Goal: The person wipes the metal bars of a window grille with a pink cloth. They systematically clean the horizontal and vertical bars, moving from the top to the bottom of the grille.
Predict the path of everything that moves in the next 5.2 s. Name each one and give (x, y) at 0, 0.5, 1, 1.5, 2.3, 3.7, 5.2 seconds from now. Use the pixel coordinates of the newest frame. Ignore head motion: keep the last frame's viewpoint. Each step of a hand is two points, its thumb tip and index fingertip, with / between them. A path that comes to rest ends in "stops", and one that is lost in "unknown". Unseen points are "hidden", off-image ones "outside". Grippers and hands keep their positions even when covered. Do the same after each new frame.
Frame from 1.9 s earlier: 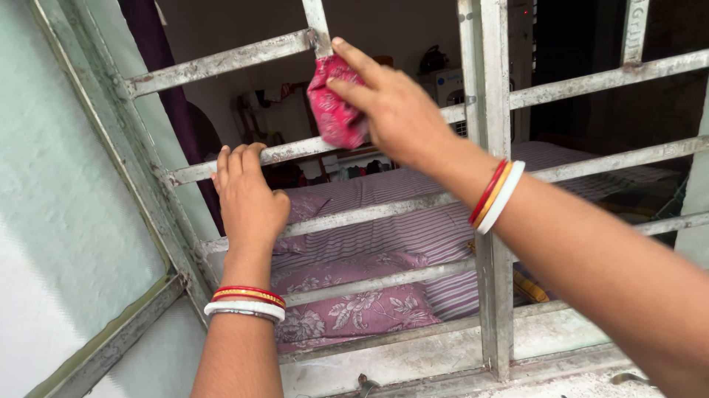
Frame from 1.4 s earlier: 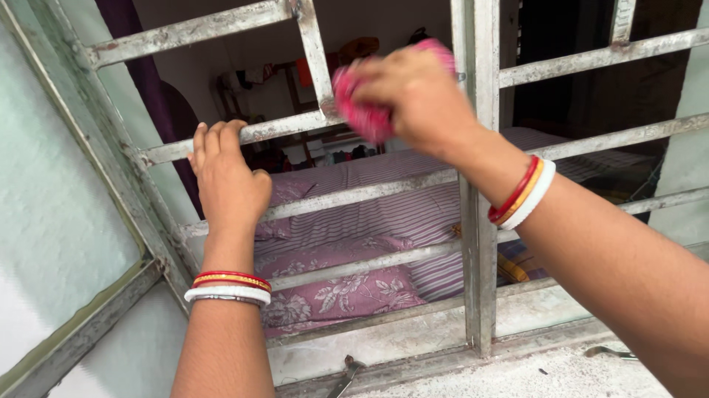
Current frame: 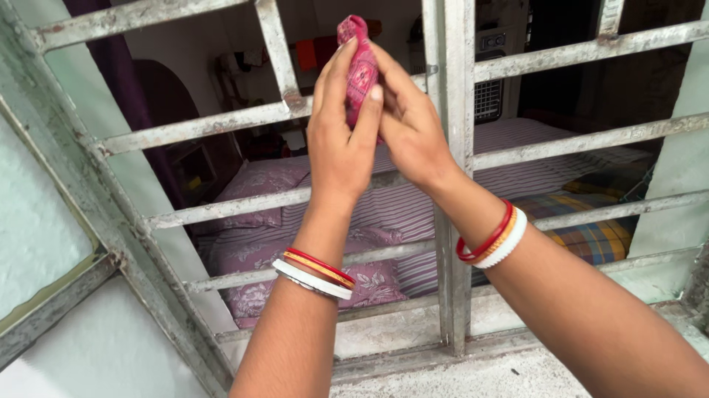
pink patterned cloth: (359, 69) (393, 71) (407, 66) (337, 88) (389, 81) (279, 99) (230, 119)
left hand: (372, 94)/(356, 40) (389, 90)/(399, 50) (392, 100)/(405, 57) (337, 115)/(346, 68) (378, 113)/(402, 70) (284, 139)/(291, 90) (247, 155)/(230, 98)
right hand: (367, 102)/(364, 41) (439, 52)/outside (435, 52)/(472, 7) (433, 49)/(465, 21) (437, 49)/(480, 14) (437, 57)/(471, 14) (309, 119)/(301, 57)

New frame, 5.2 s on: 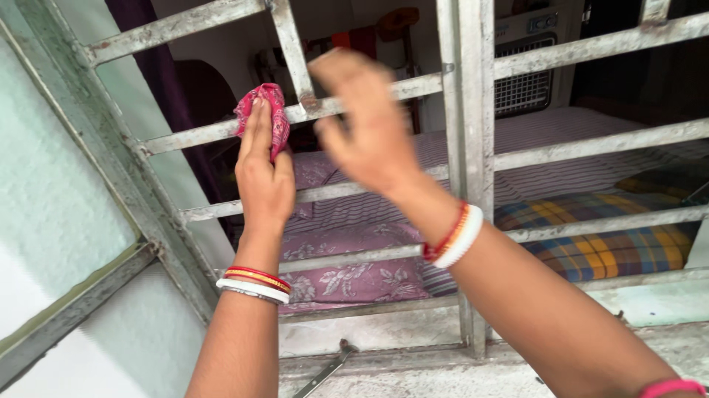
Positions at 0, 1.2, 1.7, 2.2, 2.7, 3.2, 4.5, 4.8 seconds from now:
pink patterned cloth: (264, 119) (269, 140) (258, 112) (266, 110) (257, 115) (194, 131) (200, 131) (172, 142)
left hand: (278, 152)/(264, 100) (269, 137)/(248, 97) (285, 140)/(283, 95) (271, 142)/(279, 104) (254, 152)/(260, 111) (212, 161)/(202, 116) (207, 170)/(192, 124) (202, 179)/(171, 131)
right hand: (334, 119)/(326, 63) (282, 132)/(257, 105) (297, 103)/(336, 104) (298, 106)/(334, 104) (300, 106)/(335, 105) (302, 104)/(337, 104) (309, 105)/(344, 104) (308, 105)/(342, 103)

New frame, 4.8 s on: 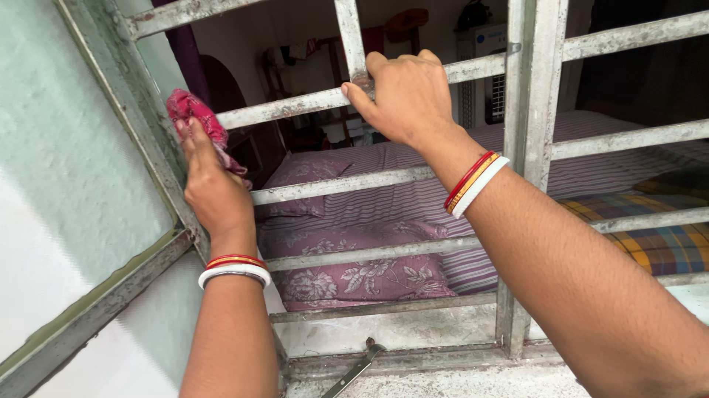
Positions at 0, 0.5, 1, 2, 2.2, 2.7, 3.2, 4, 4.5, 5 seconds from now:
pink patterned cloth: (202, 127) (219, 119) (223, 120) (204, 115) (295, 71) (345, 55) (410, 46) (513, 68) (510, 89) (488, 120)
left hand: (229, 167)/(201, 115) (230, 162)/(210, 107) (229, 162)/(215, 112) (210, 146)/(197, 97) (287, 119)/(288, 62) (336, 97)/(338, 45) (390, 82)/(401, 32) (492, 118)/(523, 64) (490, 139)/(514, 93) (477, 166)/(503, 124)
right hand: (347, 89)/(380, 88) (345, 91)/(378, 89) (346, 89)/(381, 90) (385, 109)/(392, 68) (469, 80)/(480, 30) (535, 37)/outside (527, 37)/outside (533, 36)/outside (530, 36)/outside (532, 35)/outside

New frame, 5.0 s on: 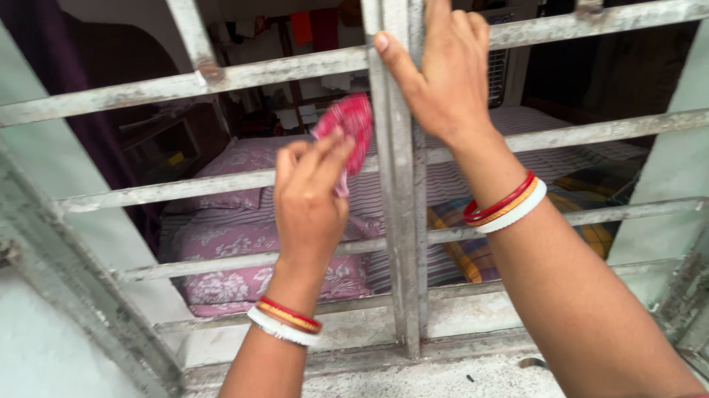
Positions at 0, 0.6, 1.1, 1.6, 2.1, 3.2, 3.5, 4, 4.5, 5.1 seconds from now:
pink patterned cloth: (345, 133) (305, 142) (313, 159) (355, 173) (353, 167) (346, 184) (310, 189) (304, 188) (311, 189) (343, 181)
left hand: (339, 181)/(356, 138) (321, 179)/(326, 147) (314, 194)/(320, 160) (341, 194)/(330, 168) (280, 204)/(272, 166) (275, 214)/(273, 173) (276, 212)/(274, 172) (275, 214)/(274, 173) stops
right hand: (381, 42)/outside (380, 47)/(420, 4) (373, 44)/(418, 6) (340, 194)/(341, 155) (345, 200)/(334, 162) (352, 208)/(341, 166) (331, 211)/(307, 174) (328, 207)/(296, 170) (330, 214)/(301, 169) (348, 204)/(329, 155)

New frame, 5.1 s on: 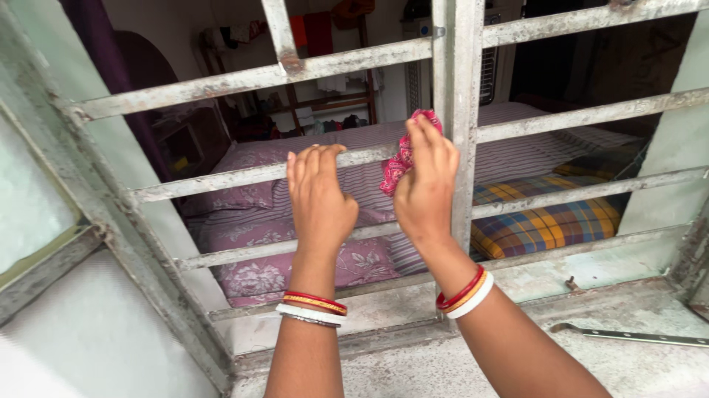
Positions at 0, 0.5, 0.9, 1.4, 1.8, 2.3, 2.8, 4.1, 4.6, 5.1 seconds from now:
pink patterned cloth: (410, 150) (407, 163) (407, 162) (404, 167) (390, 165) (392, 167) (379, 168) (359, 153) (346, 150) (294, 165)
left hand: (334, 191)/(339, 149) (330, 194)/(342, 149) (327, 196)/(338, 149) (328, 197)/(338, 152) (333, 194)/(337, 153) (324, 193)/(331, 142) (341, 196)/(338, 162) (355, 195)/(365, 156) (342, 201)/(353, 155) (305, 203)/(305, 157)
right hand: (412, 174)/(399, 125) (410, 180)/(408, 131) (410, 182)/(401, 133) (411, 184)/(402, 135) (399, 185)/(386, 139) (398, 187)/(393, 143) (372, 186)/(378, 142) (391, 183)/(379, 150) (388, 189)/(378, 149) (386, 189)/(380, 148)

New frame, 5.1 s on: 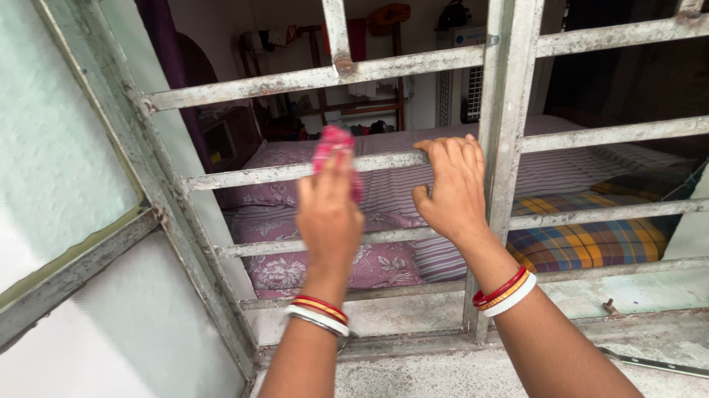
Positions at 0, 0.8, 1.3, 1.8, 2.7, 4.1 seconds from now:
pink patterned cloth: (336, 158) (355, 154) (281, 167) (290, 172) (307, 158) (243, 170)
left hand: (342, 196)/(348, 150) (350, 184)/(355, 147) (301, 197)/(302, 154) (290, 213)/(300, 171) (301, 199)/(309, 154) (244, 210)/(252, 158)

